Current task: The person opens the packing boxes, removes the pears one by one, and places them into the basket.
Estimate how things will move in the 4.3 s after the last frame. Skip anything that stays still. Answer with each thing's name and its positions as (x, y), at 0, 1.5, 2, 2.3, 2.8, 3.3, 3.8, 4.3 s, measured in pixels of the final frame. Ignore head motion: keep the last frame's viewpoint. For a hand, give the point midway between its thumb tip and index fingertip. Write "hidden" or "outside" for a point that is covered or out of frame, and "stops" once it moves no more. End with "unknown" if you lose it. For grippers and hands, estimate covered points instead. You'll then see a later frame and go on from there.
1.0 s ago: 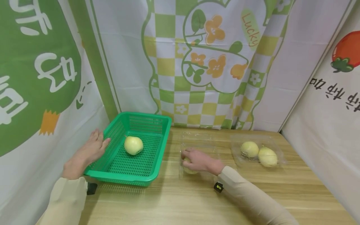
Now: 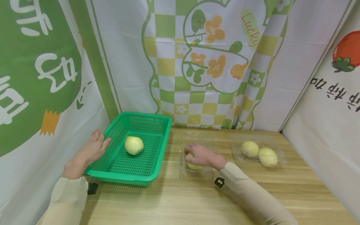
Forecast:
yellow pear: (193, 161) (171, 135) (162, 130) (156, 128) (147, 129) (143, 129) (143, 132) (142, 137)
right hand: (180, 155) (159, 134) (149, 128) (142, 124) (135, 125) (133, 125) (133, 123) (134, 131)

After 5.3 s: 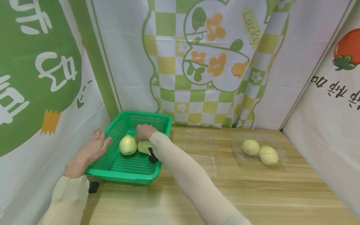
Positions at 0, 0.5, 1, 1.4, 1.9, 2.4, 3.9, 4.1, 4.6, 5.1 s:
left hand: (105, 133) (104, 132) (105, 132) (104, 132) (105, 132) (109, 132) (154, 130) (163, 133) (181, 137) (198, 138)
right hand: (135, 136) (133, 128) (133, 123) (137, 122) (150, 123) (169, 123) (225, 118) (234, 119) (249, 122) (257, 126)

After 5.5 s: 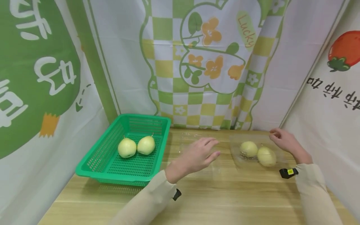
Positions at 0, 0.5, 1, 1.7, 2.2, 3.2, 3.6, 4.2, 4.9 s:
left hand: (214, 147) (230, 156) (238, 159) (244, 158) (246, 159) (245, 157) (245, 157) (246, 155) (247, 157)
right hand: (262, 133) (267, 137) (267, 141) (268, 144) (269, 146) (266, 149) (267, 150) (267, 151) (270, 153)

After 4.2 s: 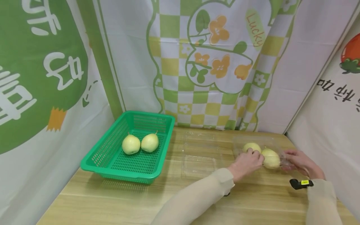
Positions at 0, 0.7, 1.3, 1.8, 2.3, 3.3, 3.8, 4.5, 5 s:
left hand: (250, 157) (252, 159) (251, 160) (249, 159) (251, 158) (256, 150) (249, 133) (233, 122) (223, 119)
right hand: (272, 154) (275, 156) (275, 156) (276, 156) (276, 156) (276, 156) (279, 159) (281, 165) (280, 165)

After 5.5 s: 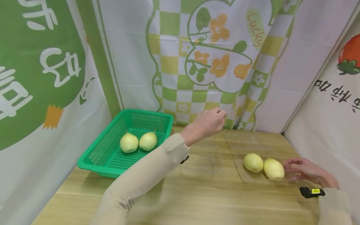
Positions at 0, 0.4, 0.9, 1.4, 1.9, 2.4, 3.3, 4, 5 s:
left hand: (219, 118) (211, 123) (201, 127) (182, 130) (162, 132) (140, 128) (113, 129) (107, 131) (106, 131)
right hand: (277, 164) (277, 160) (275, 153) (264, 148) (251, 151) (242, 150) (236, 157) (236, 159) (239, 157)

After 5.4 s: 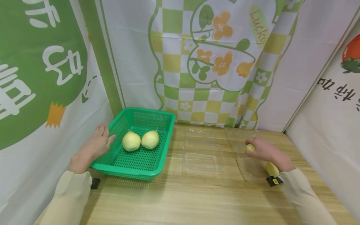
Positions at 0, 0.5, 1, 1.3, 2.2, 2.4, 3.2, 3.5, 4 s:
yellow pear: (253, 150) (236, 140) (219, 135) (211, 134) (179, 132) (174, 131) (147, 131) (140, 135) (133, 141)
right hand: (238, 147) (222, 138) (205, 134) (198, 132) (169, 132) (163, 131) (136, 131) (128, 135) (120, 141)

